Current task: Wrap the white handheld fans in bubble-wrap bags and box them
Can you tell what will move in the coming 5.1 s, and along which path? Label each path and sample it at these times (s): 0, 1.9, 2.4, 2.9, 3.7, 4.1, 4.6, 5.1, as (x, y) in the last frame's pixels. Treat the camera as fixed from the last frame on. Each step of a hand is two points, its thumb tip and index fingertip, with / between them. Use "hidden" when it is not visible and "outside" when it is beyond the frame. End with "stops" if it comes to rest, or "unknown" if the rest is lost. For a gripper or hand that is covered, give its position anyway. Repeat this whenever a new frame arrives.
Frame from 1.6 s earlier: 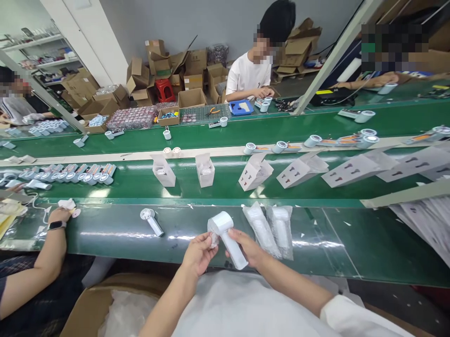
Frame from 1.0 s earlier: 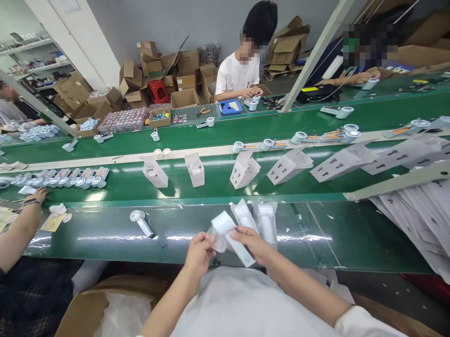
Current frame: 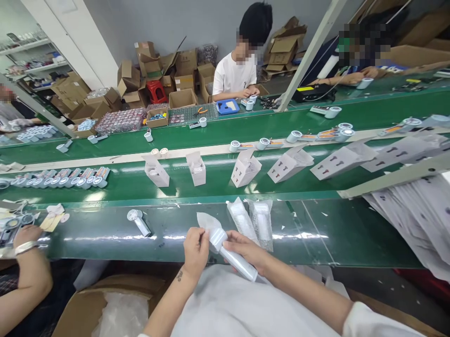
white handheld fan: (232, 254) hidden hidden hidden (220, 218) stops
white handheld fan: (139, 222) (139, 222) (139, 222) (139, 222) (194, 216) (202, 213) stops
bubble-wrap bag: (210, 227) hidden hidden hidden (220, 218) stops
bunch of bubble-wrap bags: hidden hidden hidden outside (158, 219) (182, 221) (185, 220) (185, 214)

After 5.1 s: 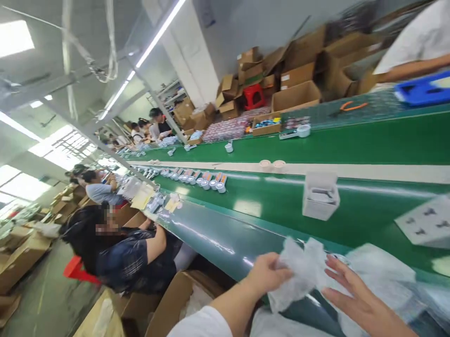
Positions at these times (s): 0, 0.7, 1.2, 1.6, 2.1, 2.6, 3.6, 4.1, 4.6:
white handheld fan: (336, 264) (336, 264) (336, 264) (344, 267) (367, 332) (371, 336) outside outside outside
bunch of bubble-wrap bags: (335, 270) (362, 262) stops
bubble-wrap bag: hidden (331, 279) (317, 303) (293, 267) (340, 282) (350, 296) (367, 302) (374, 305) outside
right hand: (327, 284)/(325, 262) (393, 280)/(395, 268) (333, 331)/(319, 308) (357, 289)/(354, 276) outside/(373, 282) outside/(352, 288) outside/(406, 311) (403, 331)/(403, 318) (403, 336)/outside

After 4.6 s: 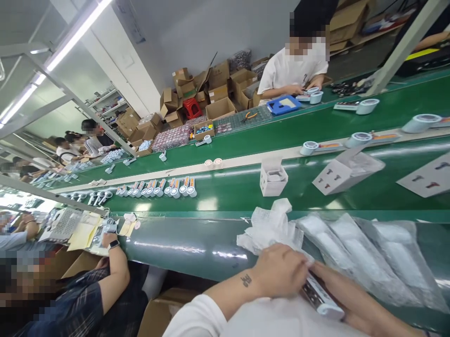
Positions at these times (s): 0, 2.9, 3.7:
white handheld fan: (313, 288) (332, 241) (332, 241)
bunch of bubble-wrap bags: (271, 227) (269, 234) (277, 248)
bubble-wrap bag: (302, 262) (332, 241) (332, 241)
right hand: (298, 262)/(307, 267) (288, 243)/(283, 221) (287, 269)/(273, 235)

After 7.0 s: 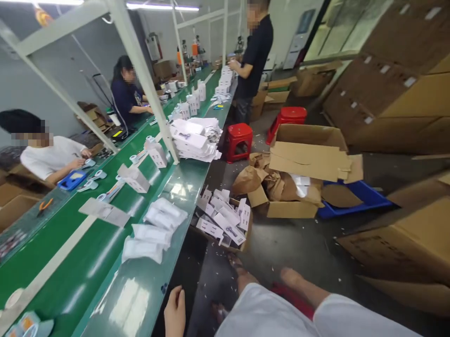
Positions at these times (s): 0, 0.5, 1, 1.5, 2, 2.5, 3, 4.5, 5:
bubble-wrapped fan: (171, 210) (171, 210) (171, 210) (171, 210) (171, 210) (171, 210) (172, 202) (181, 181) (161, 179)
white product box: (229, 227) (230, 216) (229, 203) (193, 179) (187, 198) (181, 182) (178, 181) (175, 181) (177, 189)
left hand: (182, 292)/(183, 291) (230, 231)/(229, 234) (241, 240)/(223, 225) (207, 200)/(188, 184) (156, 204)/(140, 196) (158, 233)/(157, 228) (184, 216)/(188, 209) (182, 190)/(177, 184) (150, 178)/(142, 180)

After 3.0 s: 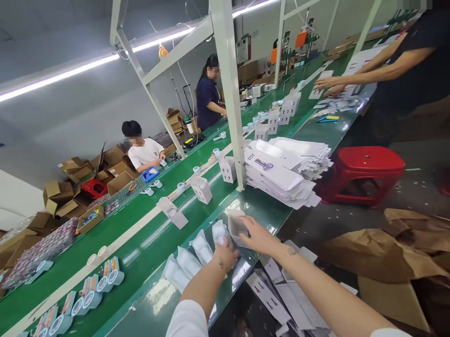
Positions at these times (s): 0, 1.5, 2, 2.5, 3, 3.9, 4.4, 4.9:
bubble-wrapped fan: (222, 238) (244, 231) (220, 222) (224, 227) (222, 233) (159, 220) (166, 215) (166, 215)
white product box: (239, 227) (235, 225) (234, 234) (228, 233) (225, 230) (161, 219) (168, 217) (168, 217)
left hand: (233, 264)/(241, 256) (241, 244)/(237, 230) (205, 222)/(197, 215) (220, 217)/(213, 214) (228, 241)/(223, 232) (166, 220)/(154, 220) (179, 231)/(167, 221) (260, 306)/(256, 294)
right hand: (244, 233)/(237, 218) (227, 240)/(224, 223) (232, 248)/(223, 219) (231, 248)/(225, 227) (231, 246)/(226, 224) (277, 297)/(280, 302) (265, 298)/(268, 281) unknown

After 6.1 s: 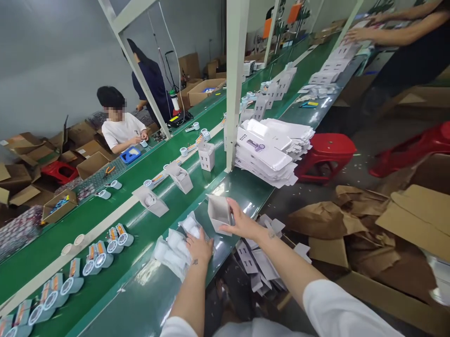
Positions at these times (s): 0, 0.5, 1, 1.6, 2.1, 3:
bubble-wrapped fan: (193, 229) (185, 234) (211, 222) (218, 228) (215, 243) (127, 211)
white product box: (219, 214) (212, 219) (216, 222) (221, 225) (220, 243) (132, 216)
left hand: (209, 240)/(199, 228) (184, 245)/(179, 235) (203, 219)/(202, 218) (227, 248)/(222, 235) (221, 253)/(224, 243) (142, 210)/(143, 212)
right hand: (222, 226)/(225, 198) (216, 233)/(213, 212) unknown

